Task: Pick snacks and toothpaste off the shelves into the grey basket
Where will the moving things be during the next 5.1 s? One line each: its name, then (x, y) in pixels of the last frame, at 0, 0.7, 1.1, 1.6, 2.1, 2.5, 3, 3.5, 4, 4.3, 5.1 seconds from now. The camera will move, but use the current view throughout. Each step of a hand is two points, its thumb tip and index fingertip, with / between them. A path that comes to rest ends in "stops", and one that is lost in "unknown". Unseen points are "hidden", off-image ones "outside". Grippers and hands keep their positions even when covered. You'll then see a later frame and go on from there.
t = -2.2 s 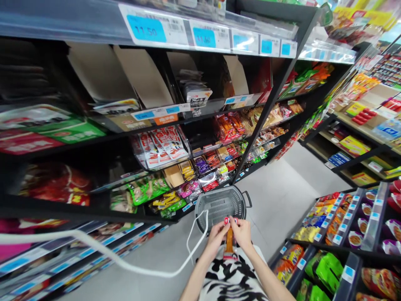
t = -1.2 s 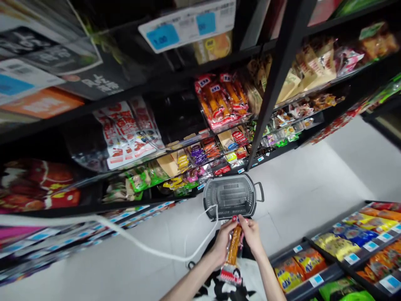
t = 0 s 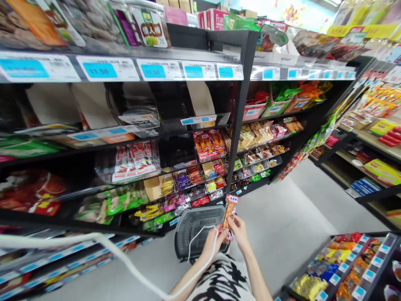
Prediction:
orange snack stick in a red and clear wrapper: (229, 215) (231, 206) (227, 204) (224, 202) (228, 203) (223, 206) (223, 207) (229, 209) (229, 208) (229, 209) (240, 220)
left hand: (230, 228)/(231, 227) (232, 220)/(232, 222) (228, 215)/(231, 218) (225, 215)/(226, 220) (224, 215)/(222, 210) (227, 215)/(222, 208) (221, 214)/(219, 206) (228, 217)/(229, 208) (229, 216)/(229, 208) (228, 217)/(228, 209) (238, 228)/(238, 218)
right hand: (229, 218)/(228, 222) (230, 214)/(230, 218) (225, 214)/(225, 218) (222, 211)/(224, 218) (226, 209)/(225, 212) (225, 213)/(225, 209) (227, 213)/(228, 211) (230, 212)/(232, 212) (233, 210)/(233, 212) (232, 211)/(232, 213) (245, 206)/(240, 211)

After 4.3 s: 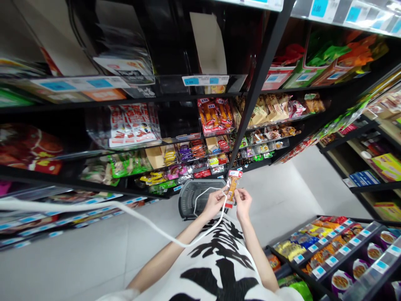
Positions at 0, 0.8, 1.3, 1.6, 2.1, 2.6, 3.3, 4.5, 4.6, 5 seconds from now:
orange snack stick in a red and clear wrapper: (232, 188) (244, 201) (255, 213) (253, 211) (252, 208) (250, 206) (251, 205) (239, 199) (236, 199) (233, 200)
left hand: (232, 196)/(231, 187) (242, 210)/(242, 199) (254, 225)/(254, 222) (251, 222)/(252, 221) (250, 219)/(250, 219) (247, 216)/(247, 218) (248, 215)/(249, 210) (237, 206)/(239, 197) (234, 206)/(237, 198) (231, 207)/(232, 199)
right hand: (236, 190)/(235, 191) (251, 189)/(244, 192) (261, 193)/(255, 200) (259, 191)/(254, 199) (259, 188)/(253, 196) (256, 187)/(252, 197) (256, 186)/(252, 194) (249, 192)/(251, 190) (245, 192)/(250, 191) (237, 189)/(242, 195)

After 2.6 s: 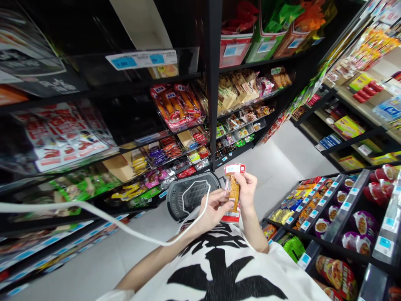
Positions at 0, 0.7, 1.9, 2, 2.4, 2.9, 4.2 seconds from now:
orange snack stick in a red and clear wrapper: (234, 192) (235, 191) (223, 189) (220, 189) (216, 191) (202, 183) (187, 104)
left hand: (232, 202)/(233, 204) (234, 201)/(234, 196) (221, 196)/(224, 186) (219, 197)/(221, 187) (216, 198)/(216, 190) (202, 184)/(202, 183) (191, 197)/(196, 195)
right hand: (235, 172)/(234, 183) (236, 172)/(234, 180) (230, 179)/(233, 176) (226, 180)/(232, 178) (218, 179)/(225, 183) (206, 195)/(208, 196) (183, 103)/(190, 109)

